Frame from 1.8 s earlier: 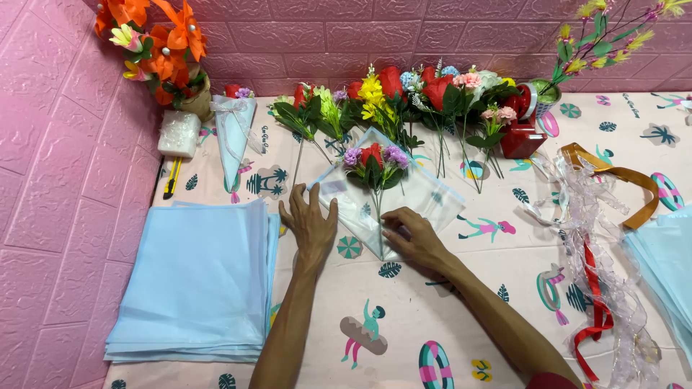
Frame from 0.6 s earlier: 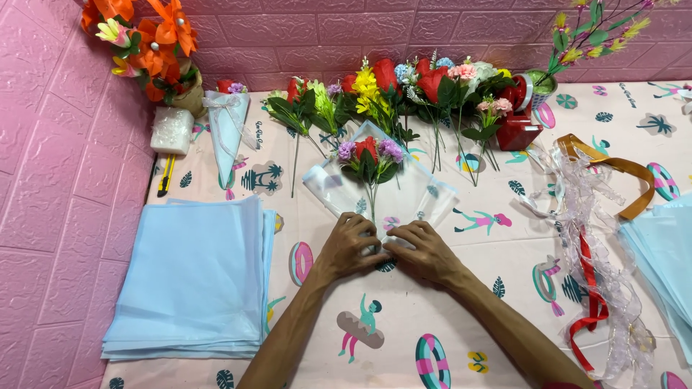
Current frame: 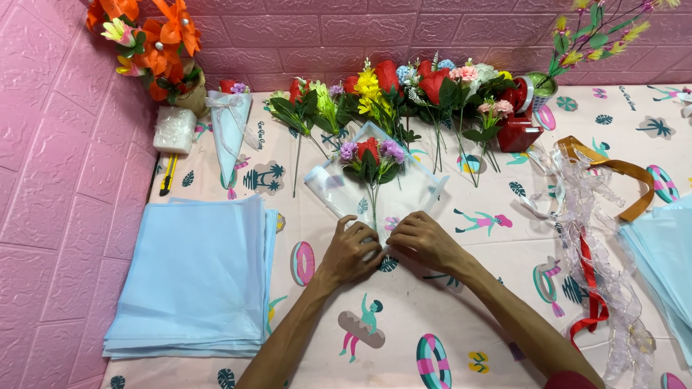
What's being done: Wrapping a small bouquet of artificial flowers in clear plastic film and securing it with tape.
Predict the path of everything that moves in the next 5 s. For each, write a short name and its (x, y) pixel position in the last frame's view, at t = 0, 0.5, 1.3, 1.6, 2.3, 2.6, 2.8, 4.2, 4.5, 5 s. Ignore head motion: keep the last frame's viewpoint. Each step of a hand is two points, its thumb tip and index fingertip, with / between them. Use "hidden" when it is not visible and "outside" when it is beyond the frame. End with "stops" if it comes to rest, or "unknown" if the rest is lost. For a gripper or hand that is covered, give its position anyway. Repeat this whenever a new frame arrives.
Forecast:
left hand: (386, 250)/(379, 251) (385, 252)/(378, 254) (388, 253)/(380, 248) (380, 235)/(383, 230) (385, 234)/(385, 235) (388, 223)/(388, 228) (391, 223)/(397, 223) (421, 259)/(411, 220) stops
right hand: (391, 243)/(388, 242) (388, 241)/(386, 241) (377, 212)/(382, 195) (441, 171)/(444, 167) (435, 179)/(441, 185) (433, 181)/(441, 187) (433, 181)/(439, 180) (464, 159)/(464, 158) (537, 123)/(535, 128) (540, 124)/(540, 128)

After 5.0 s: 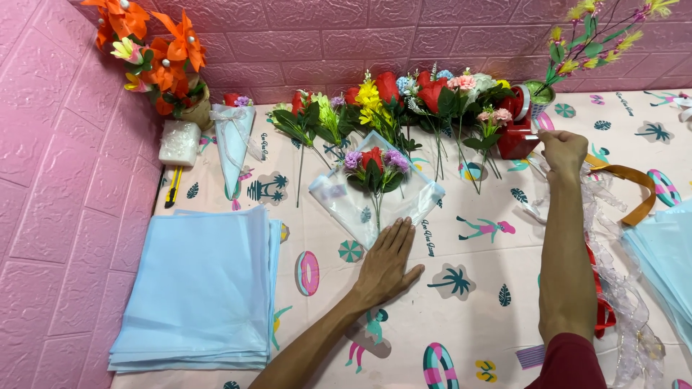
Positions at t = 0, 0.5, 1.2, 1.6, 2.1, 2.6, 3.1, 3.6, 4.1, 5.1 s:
piece of clear tape: (532, 133) (535, 155) (419, 198) (417, 204) (413, 204) (411, 203) (409, 205) (416, 207) hidden hidden
left hand: (422, 265)/(414, 225) (423, 265)/(415, 225) (428, 267)/(417, 226) (428, 266)/(417, 226) (428, 266)/(416, 227) (427, 266)/(416, 225) (426, 267)/(415, 228) (427, 266)/(416, 227) (427, 266)/(417, 228) (384, 229)/(373, 206)
right hand: (539, 131)/(540, 136) (542, 150)/(539, 150) (419, 199)/(416, 197) (417, 201)/(430, 172) (412, 202)/(417, 186) (409, 207)/(410, 197) (409, 214)/(407, 197) (424, 204)/(412, 202) (426, 213)/(414, 198) (397, 232)/(385, 222)

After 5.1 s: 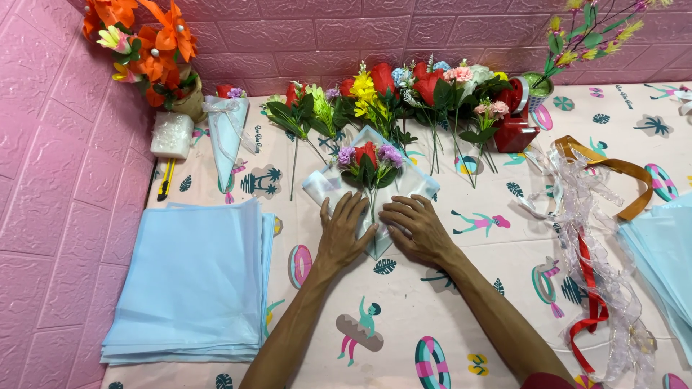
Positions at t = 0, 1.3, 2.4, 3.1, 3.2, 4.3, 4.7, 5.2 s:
piece of clear tape: hidden hidden hidden (527, 124) (528, 124) (531, 139) (440, 181) (366, 211)
left hand: (377, 223)/(367, 200) (367, 211)/(359, 188) (341, 206)/(319, 186) (340, 206)/(320, 187) (341, 206)/(321, 187) (340, 207)/(318, 186) (337, 204)/(325, 184) (364, 219)/(352, 192)
right hand: (389, 226)/(378, 216) (388, 221)/(385, 214) (483, 165)/(480, 160) (531, 124)/(527, 127) (533, 122)/(529, 126) (537, 142)/(538, 143) (446, 181)/(440, 176) (390, 216)/(365, 204)

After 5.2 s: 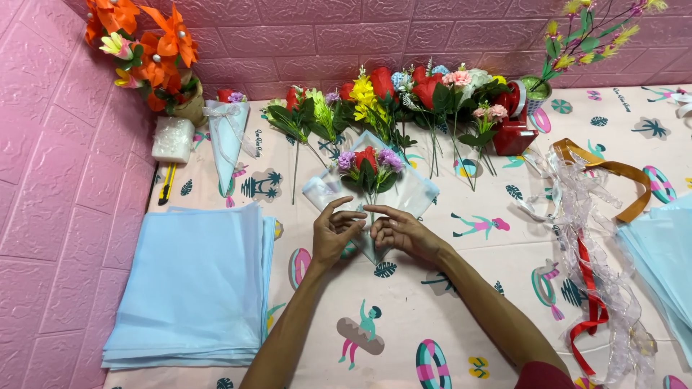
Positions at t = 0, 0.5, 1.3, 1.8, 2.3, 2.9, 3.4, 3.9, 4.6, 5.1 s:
piece of clear tape: (367, 215) (364, 217) (361, 220) (366, 223) (370, 225) (375, 227) (385, 227) (383, 227) stops
left hand: (364, 223)/(352, 197) (364, 222)/(355, 199) (363, 225)/(355, 204) (370, 235)/(365, 221) (367, 229)/(361, 224) (372, 232)/(365, 228) (359, 219)/(354, 210) (377, 255)/(378, 239) stops
right hand: (390, 220)/(365, 208) (384, 230)/(363, 214) (384, 234)/(362, 218) (379, 220)/(376, 223) (375, 226)/(379, 214) (382, 223)/(381, 226) (395, 215)/(393, 222) (387, 221)/(387, 223) (384, 226)/(385, 206) (383, 228)/(382, 215)

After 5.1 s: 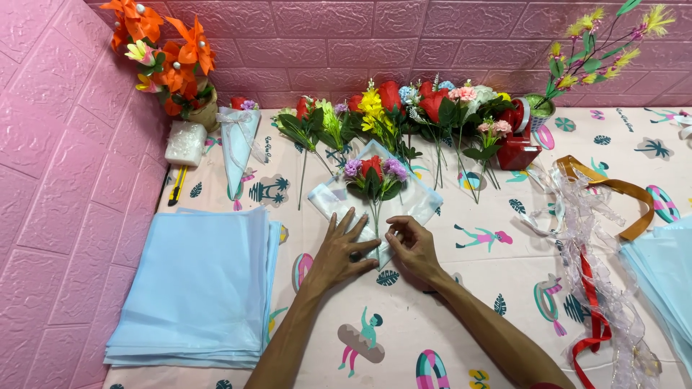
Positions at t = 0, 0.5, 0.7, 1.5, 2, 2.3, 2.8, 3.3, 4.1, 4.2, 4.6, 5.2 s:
right hand: (388, 235)/(387, 222) (389, 234)/(388, 226) (386, 233)/(383, 231) (377, 252)/(370, 237) (377, 254)/(369, 240) (379, 252)/(372, 239) (377, 254)/(372, 241) (382, 242)/(379, 231) (377, 255)/(375, 246) (378, 255)/(376, 245) stops

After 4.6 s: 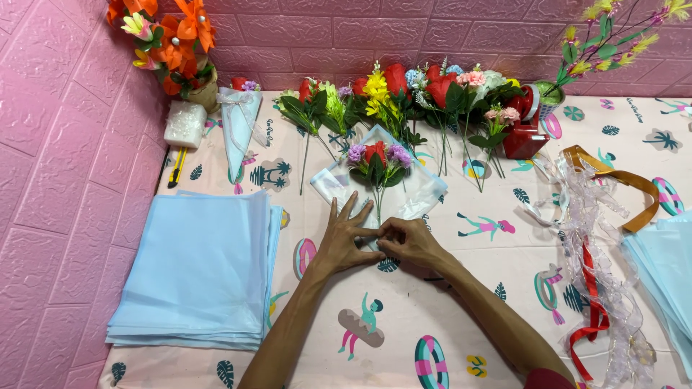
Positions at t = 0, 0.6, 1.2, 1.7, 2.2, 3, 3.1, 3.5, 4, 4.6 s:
left hand: (386, 256)/(384, 233) (384, 255)/(383, 233) (384, 254)/(383, 231) (385, 255)/(384, 229) (387, 258)/(385, 228) (386, 257)/(384, 226) (387, 256)/(384, 226) (387, 256)/(383, 225) (386, 255)/(383, 225) (380, 237)/(361, 186)
right hand: (380, 243)/(379, 235) (380, 248)/(379, 233) (382, 246)/(377, 229) (381, 245)/(385, 223) (381, 233)/(391, 229) (391, 248)/(380, 247) (388, 252)/(379, 252) (389, 249)/(381, 249) (386, 250)/(381, 254) (386, 246)/(379, 244)

